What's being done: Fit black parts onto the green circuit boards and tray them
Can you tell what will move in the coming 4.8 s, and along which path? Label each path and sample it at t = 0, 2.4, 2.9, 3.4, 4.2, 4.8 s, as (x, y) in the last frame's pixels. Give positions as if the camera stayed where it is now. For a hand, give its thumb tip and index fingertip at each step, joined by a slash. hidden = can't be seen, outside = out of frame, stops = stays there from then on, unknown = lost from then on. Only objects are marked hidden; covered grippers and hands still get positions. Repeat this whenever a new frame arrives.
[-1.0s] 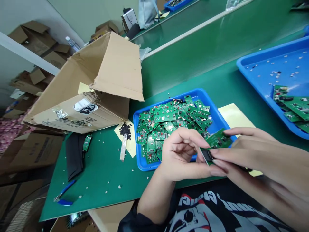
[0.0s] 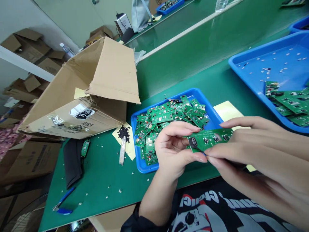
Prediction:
green circuit board: (211, 140) (209, 168) (204, 163) (199, 148) (204, 159) (227, 134)
thin black strip: (199, 150) hidden hidden (218, 141) (202, 137) outside
left hand: (212, 166)/(194, 137) (201, 150)/(199, 143) (202, 148)/(205, 141) (206, 143)/(201, 131) (203, 141)/(203, 138) (236, 119)/(230, 120)

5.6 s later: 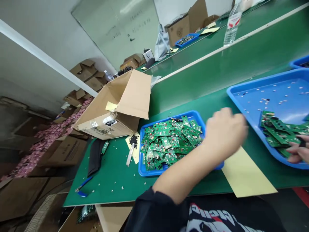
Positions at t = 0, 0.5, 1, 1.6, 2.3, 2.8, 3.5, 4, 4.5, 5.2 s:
green circuit board: hidden (177, 130) (198, 165) (201, 170) (200, 160) (199, 163) (199, 164) (194, 173) (187, 184) (187, 147)
thin black strip: (261, 138) (226, 141) (212, 146) (206, 144) (208, 149) (196, 148) (196, 148) (199, 156) (198, 167) (202, 156)
left hand: (238, 128)/(233, 124) (177, 130)/(177, 130) (204, 149)/(206, 146) (202, 155)/(207, 149) (198, 151)/(196, 144) (196, 154)/(196, 148) (195, 153)/(195, 150) (195, 157)/(199, 157) (198, 169)/(200, 146) (168, 132)/(198, 136)

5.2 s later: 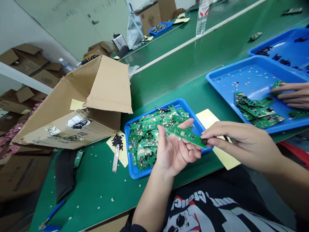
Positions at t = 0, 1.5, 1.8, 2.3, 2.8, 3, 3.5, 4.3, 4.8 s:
green circuit board: (186, 135) (190, 127) (188, 127) (194, 128) (197, 122) (199, 127) (206, 141) (192, 145) (185, 138)
thin black strip: (205, 141) (204, 144) (204, 145) (201, 145) (197, 137) (197, 136) (196, 134) (194, 131) (197, 123)
left hand: (163, 122)/(193, 122) (215, 153)/(204, 143) (209, 153)/(203, 147) (211, 156)/(194, 143) (212, 150)/(198, 124) (209, 150)/(199, 122) (200, 142)/(192, 113) (190, 129)/(192, 122) (205, 165)/(187, 116)
right hand: (207, 138)/(202, 142) (215, 138)/(207, 147) (216, 139)/(207, 144) (212, 141)/(204, 147) (213, 134)/(200, 141) (215, 133)/(202, 136) (209, 134)/(196, 138) (203, 132)/(195, 133) (205, 123)/(201, 128)

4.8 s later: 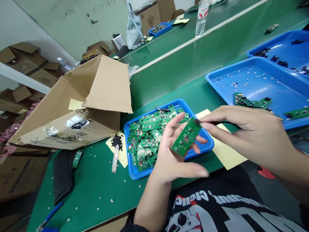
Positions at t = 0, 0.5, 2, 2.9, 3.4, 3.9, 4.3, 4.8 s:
green circuit board: (186, 137) (181, 132) (185, 125) (193, 120) (188, 118) (186, 119) (188, 119) (198, 120)
thin black strip: (198, 122) (198, 126) (198, 139) (198, 141) (200, 137) (201, 136) (197, 137) (197, 137)
left hand: (208, 165)/(188, 116) (190, 131)/(181, 127) (203, 147)/(199, 139) (197, 140)/(192, 130) (200, 137)/(189, 130) (201, 138)/(189, 132) (200, 138)/(191, 132) (214, 150)/(199, 124)
right hand: (206, 123)/(202, 128) (208, 127)/(205, 131) (211, 132)/(195, 138) (211, 139)/(201, 145) (212, 141)/(203, 144) (212, 136)/(204, 138) (210, 136)/(202, 139) (206, 136)/(202, 139)

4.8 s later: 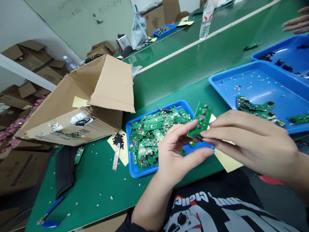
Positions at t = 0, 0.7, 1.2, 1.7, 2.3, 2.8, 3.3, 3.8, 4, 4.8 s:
green circuit board: (200, 121) (205, 121) (205, 123) (209, 134) (263, 101) hidden hidden hidden hidden hidden
thin black strip: (198, 137) (199, 138) hidden hidden hidden (261, 118) (205, 136) (191, 141) (190, 142) hidden
left hand: (215, 151)/(201, 124) (212, 149)/(202, 133) (209, 147)/(200, 135) (192, 133)/(196, 127) (254, 106)/(258, 106) (255, 114)/(258, 115) (209, 139)/(208, 143) (191, 144)/(191, 148) (190, 144)/(191, 149) (160, 127)/(159, 122)
right hand: (208, 137)/(204, 139) (207, 137)/(205, 143) (205, 139)/(203, 145) (254, 129)/(259, 134) (276, 129)/(279, 131) (270, 121)/(261, 120) (211, 140)/(205, 138) (192, 143)/(189, 142) (193, 141)/(187, 129) (206, 137)/(202, 139)

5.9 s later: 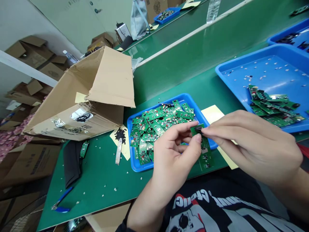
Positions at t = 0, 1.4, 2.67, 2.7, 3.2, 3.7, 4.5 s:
green circuit board: (204, 150) (199, 154) (194, 146) (194, 146) (191, 144) (190, 138) (213, 142)
thin black strip: (199, 130) (203, 128) (223, 139) (223, 139) (214, 143) (197, 121) (214, 128)
left hand: (201, 136)/(202, 125) (201, 136)/(200, 132) (207, 145)/(208, 140) (207, 145)/(207, 140) (206, 152)/(197, 133) (199, 142)/(197, 131) (218, 151)/(217, 127)
right hand: (211, 131)/(198, 140) (207, 130)/(210, 101) (214, 136)/(210, 144) (214, 136)/(210, 144) (212, 136)/(199, 134) (207, 136)/(202, 135) (213, 134)/(213, 140)

